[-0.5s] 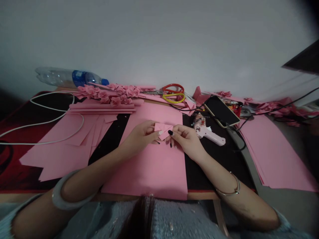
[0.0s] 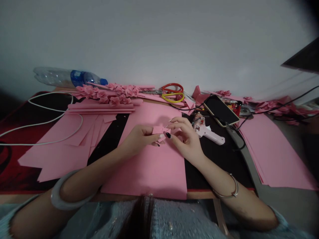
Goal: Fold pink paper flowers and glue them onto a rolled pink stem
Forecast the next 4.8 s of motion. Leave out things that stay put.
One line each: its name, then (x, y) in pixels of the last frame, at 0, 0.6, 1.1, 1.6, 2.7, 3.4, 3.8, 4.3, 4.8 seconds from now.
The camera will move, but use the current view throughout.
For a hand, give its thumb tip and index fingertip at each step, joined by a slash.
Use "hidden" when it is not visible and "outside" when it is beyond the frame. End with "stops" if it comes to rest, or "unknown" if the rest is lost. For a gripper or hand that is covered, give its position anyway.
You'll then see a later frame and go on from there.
small folded pink paper: (160, 132) (161, 137) (162, 138) (161, 136) (164, 143) (162, 137) (161, 128) (164, 131) (163, 130)
left hand: (165, 136)/(166, 136) (165, 141)/(165, 144) (167, 141)/(168, 145) (167, 140)/(167, 144) (166, 146)/(166, 149) (164, 139)/(164, 143) (160, 129)/(161, 133) (160, 125)/(160, 136) (160, 129)/(160, 134)
right hand: (170, 134)/(168, 129) (165, 137)/(164, 136) (165, 134)/(165, 138) (172, 134)/(160, 134) (162, 135)/(163, 144) (165, 132)/(168, 136) (168, 130)/(166, 128) (166, 129)/(167, 129) (165, 129)/(170, 132)

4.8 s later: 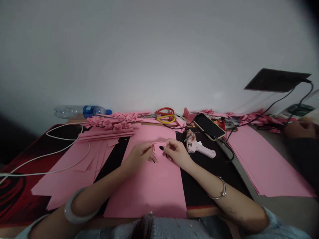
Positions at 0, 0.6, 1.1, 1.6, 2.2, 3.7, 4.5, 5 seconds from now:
left hand: (156, 148)/(156, 153) (158, 154)/(157, 156) (156, 150)/(154, 154) (157, 151)/(155, 140) (157, 152)/(156, 148) (159, 157)/(159, 141) (156, 150)/(153, 136) (156, 153)/(156, 140)
right hand: (160, 147)/(165, 150) (160, 151)/(162, 152) (161, 147)/(162, 155) (160, 147)/(163, 155) (159, 148)/(165, 155) (160, 149)/(165, 157) (161, 147)/(164, 151) (159, 150)/(159, 151)

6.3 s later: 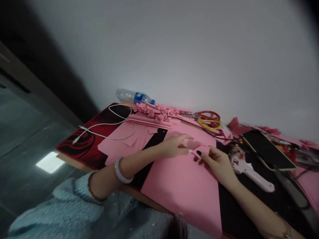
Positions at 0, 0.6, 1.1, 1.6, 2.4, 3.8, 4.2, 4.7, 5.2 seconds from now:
small folded pink paper: (197, 149) (198, 148) (199, 148) (199, 150) (200, 150) (197, 154) (198, 155) (194, 153) (194, 151)
left hand: (191, 152)/(193, 140) (189, 153)/(192, 140) (189, 154)/(192, 141) (192, 159)/(196, 142) (200, 157)/(189, 153) (201, 157)/(199, 154) (202, 154)/(197, 157) (197, 148)/(194, 151) (200, 151)/(197, 150)
right hand: (199, 152)/(199, 155) (198, 151)/(199, 152) (199, 152)/(201, 153) (199, 152)/(200, 155) (201, 153)/(202, 157) (204, 153)/(204, 152) (205, 153)/(202, 154) (205, 157)/(196, 150) (206, 158)/(196, 148)

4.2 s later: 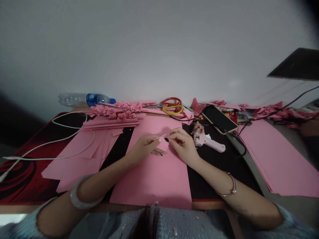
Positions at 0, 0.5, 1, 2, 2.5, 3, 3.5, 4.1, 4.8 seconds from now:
small folded pink paper: (163, 142) (159, 141) (158, 140) (161, 149) (164, 145) (164, 147) (167, 152) (162, 146) (165, 149)
left hand: (165, 140)/(164, 144) (160, 135)/(161, 139) (162, 138)/(162, 137) (165, 156)/(161, 159) (165, 150)/(161, 155) (162, 152)/(160, 157) (165, 154)/(165, 161) (164, 145)/(164, 153) (166, 152)/(166, 156)
right hand: (169, 138)/(166, 140) (169, 142)/(160, 138) (169, 143)/(158, 137) (164, 151)/(172, 155) (168, 142)/(163, 136) (164, 148)/(161, 146) (164, 146)/(165, 149) (167, 147)/(160, 143) (166, 144)/(169, 143)

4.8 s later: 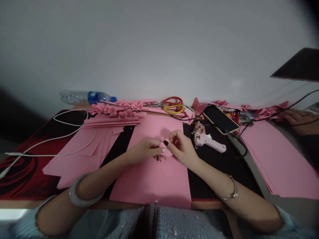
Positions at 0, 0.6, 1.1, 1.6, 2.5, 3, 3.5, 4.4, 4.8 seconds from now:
small folded pink paper: (166, 148) (166, 147) (166, 143) (162, 138) (165, 145) (165, 146) (163, 145) (167, 152) (167, 152)
left hand: (166, 151)/(167, 155) (166, 149)/(166, 156) (166, 146)/(165, 154) (164, 140)/(166, 138) (168, 150)/(166, 155) (167, 149)/(168, 155) (166, 145)/(167, 153) (168, 156)/(168, 160) (168, 154)/(169, 159)
right hand: (167, 143)/(170, 143) (167, 141)/(171, 148) (175, 134)/(174, 138) (170, 137)/(167, 137) (165, 143)/(165, 143) (166, 142)/(167, 146) (172, 142)/(164, 145) (164, 147)/(165, 158) (165, 145)/(168, 157)

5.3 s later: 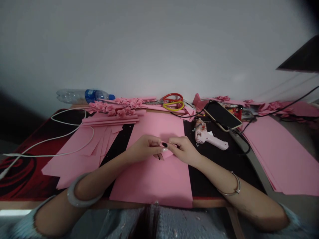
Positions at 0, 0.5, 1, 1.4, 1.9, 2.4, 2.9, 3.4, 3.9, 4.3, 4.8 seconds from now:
small folded pink paper: (166, 151) (165, 147) (162, 140) (163, 137) (166, 138) (166, 135) (163, 138) (163, 139) (162, 139) (159, 139) (158, 138)
left hand: (168, 151)/(166, 152) (167, 146)/(163, 150) (162, 142)/(162, 145) (162, 142)/(164, 145) (158, 149)/(173, 138) (161, 143)/(168, 135) (165, 139)/(166, 137) (162, 137)/(162, 140) (162, 134)/(161, 138) (159, 132)/(161, 135) (159, 132)/(161, 134)
right hand: (166, 143)/(176, 152) (166, 141)/(174, 148) (170, 138)/(170, 139) (167, 141)/(165, 142) (164, 144)/(170, 143) (172, 137)/(172, 139) (168, 145)/(165, 144) (170, 137)/(166, 136) (172, 137)/(161, 132) (172, 142)/(158, 132) (171, 143)/(158, 133)

